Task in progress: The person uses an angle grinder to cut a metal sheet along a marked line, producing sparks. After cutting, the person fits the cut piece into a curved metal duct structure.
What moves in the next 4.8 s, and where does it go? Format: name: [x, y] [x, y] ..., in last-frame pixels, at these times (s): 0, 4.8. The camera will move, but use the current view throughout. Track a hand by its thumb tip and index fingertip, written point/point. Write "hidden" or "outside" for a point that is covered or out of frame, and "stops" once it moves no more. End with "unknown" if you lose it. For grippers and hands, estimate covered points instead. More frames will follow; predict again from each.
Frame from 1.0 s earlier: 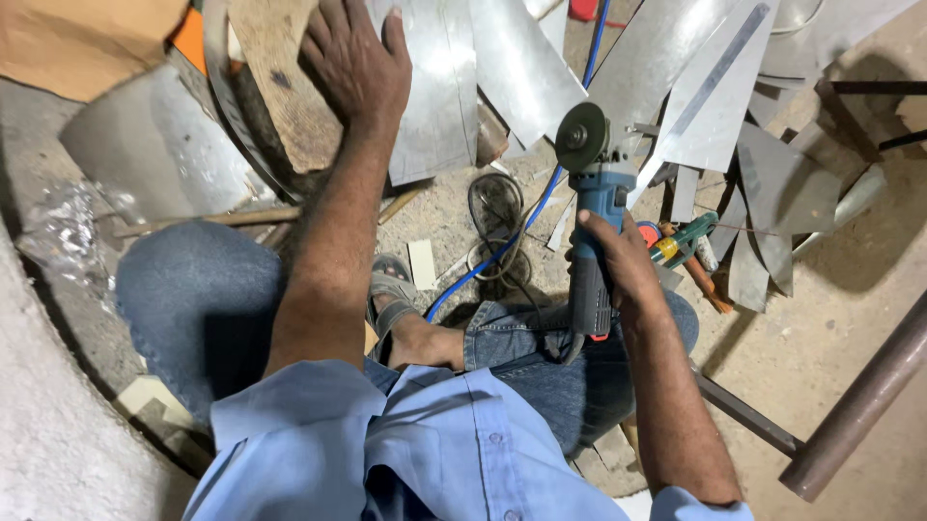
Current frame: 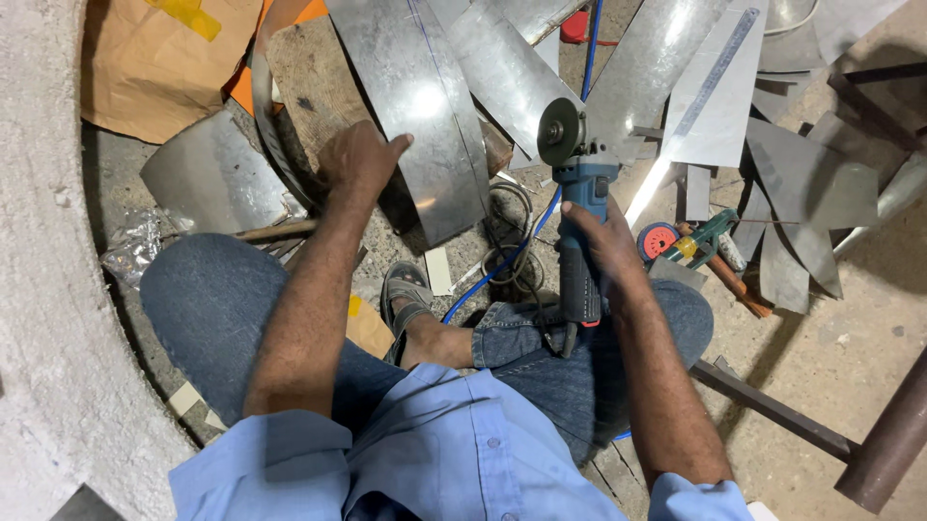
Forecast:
blue angle grinder: [582, 203] [532, 193]
right hand: [566, 207]/[573, 198] [513, 195]/[532, 185]

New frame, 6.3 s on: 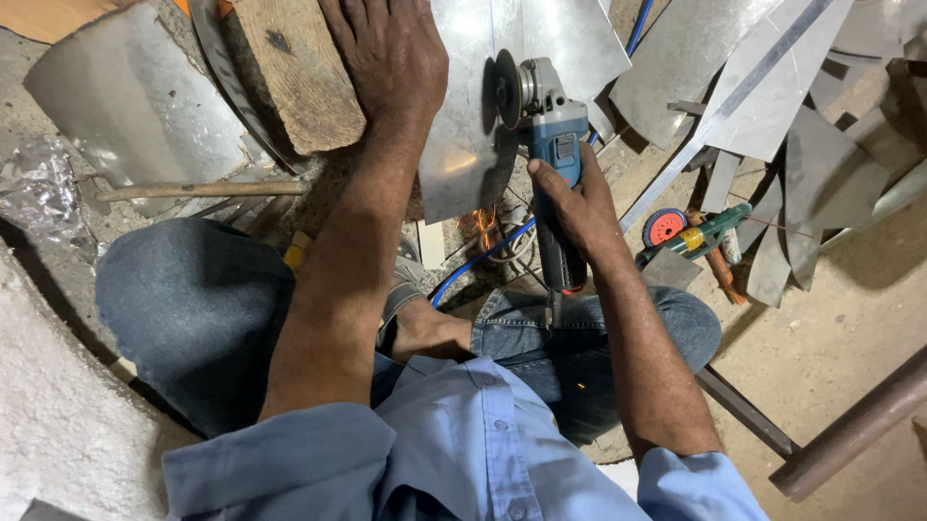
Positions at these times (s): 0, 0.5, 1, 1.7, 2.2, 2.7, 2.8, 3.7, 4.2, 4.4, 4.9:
blue angle grinder: [556, 164] [556, 164] [557, 154] [557, 146] [557, 141] [558, 139] [559, 138] [558, 137] [557, 133] [558, 126] [559, 124]
curved metal sheet with marked line: [463, 89] [467, 89] [466, 84] [465, 85] [465, 78] [466, 78] [466, 76] [468, 79] [468, 78] [468, 73] [470, 69]
right hand: [536, 166]/[564, 144] [534, 165]/[555, 148] [534, 154]/[556, 134] [534, 147]/[559, 126] [535, 145]/[556, 121] [536, 141]/[558, 123] [536, 140]/[561, 119] [536, 141]/[557, 122] [537, 137]/[560, 119] [536, 127]/[554, 114] [538, 128]/[563, 110]

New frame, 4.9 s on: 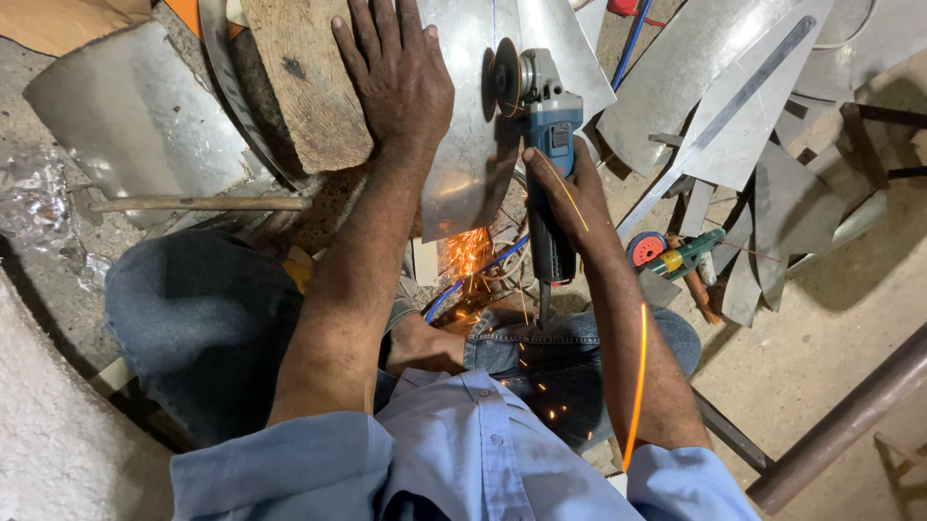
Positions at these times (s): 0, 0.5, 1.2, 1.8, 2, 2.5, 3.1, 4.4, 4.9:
blue angle grinder: [550, 152] [546, 158] [548, 142] [551, 134] [551, 134] [551, 130] [549, 138] [552, 122] [589, 176]
left hand: [430, 25]/outside [429, 29]/outside [426, 31]/outside [428, 34]/outside [430, 35]/outside [430, 25]/outside [436, 15]/outside [433, 25]/outside [436, 3]/outside
right hand: [531, 156]/[553, 139] [527, 158]/[547, 143] [529, 143]/[547, 131] [530, 134]/[546, 123] [532, 136]/[548, 125] [531, 133]/[549, 124] [531, 140]/[548, 129] [532, 120]/[550, 111] [583, 171]/[582, 163]

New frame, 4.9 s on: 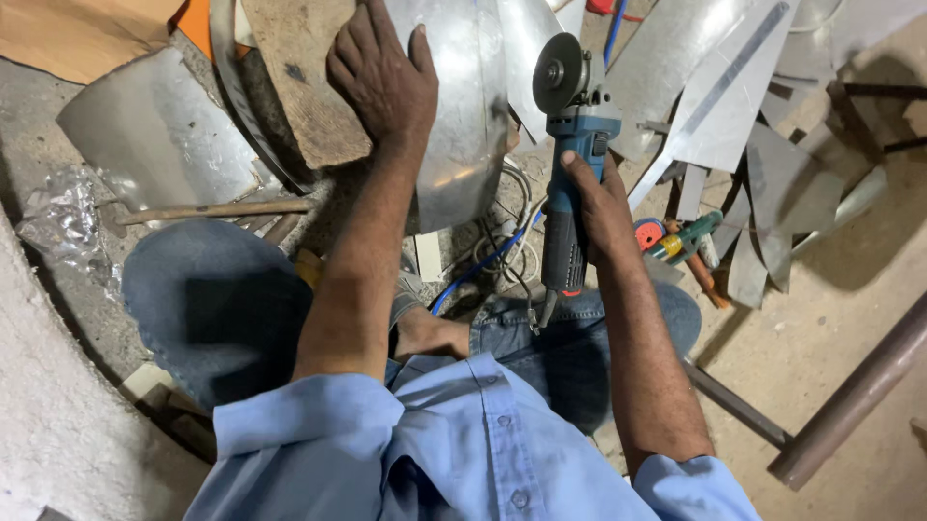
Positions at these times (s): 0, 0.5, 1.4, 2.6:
blue angle grinder: [577, 162] [628, 238] [752, 191] [545, 206]
curved metal sheet with marked line: [459, 94] [450, 110] [435, 135] [445, 125]
right hand: [570, 156]/[570, 151] [630, 235]/[622, 228] [796, 130]/[812, 125] [530, 207]/[542, 192]

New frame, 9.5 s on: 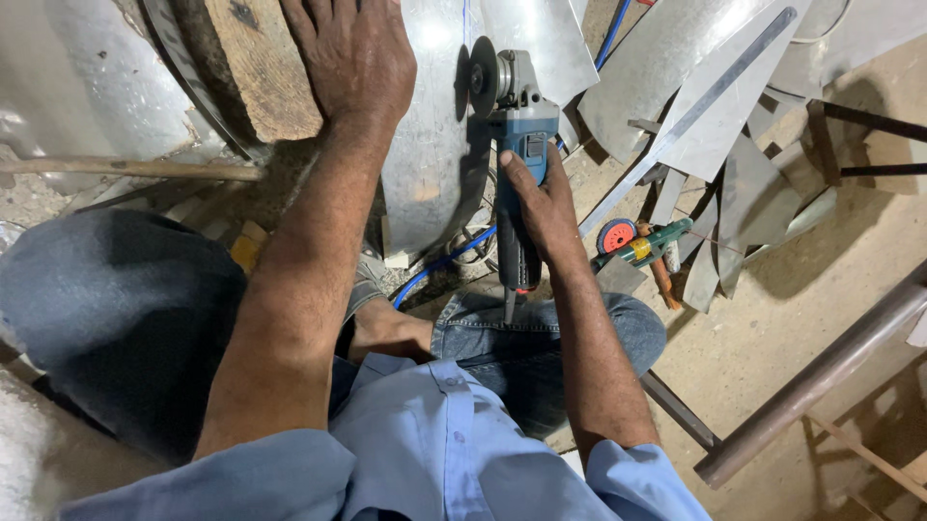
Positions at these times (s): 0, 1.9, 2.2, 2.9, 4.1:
blue angle grinder: [523, 159] [524, 152] [525, 143] [526, 146] [526, 134]
right hand: [508, 156]/[522, 139] [509, 147]/[525, 132] [511, 140]/[524, 129] [510, 143]/[527, 129] [510, 129]/[521, 118]

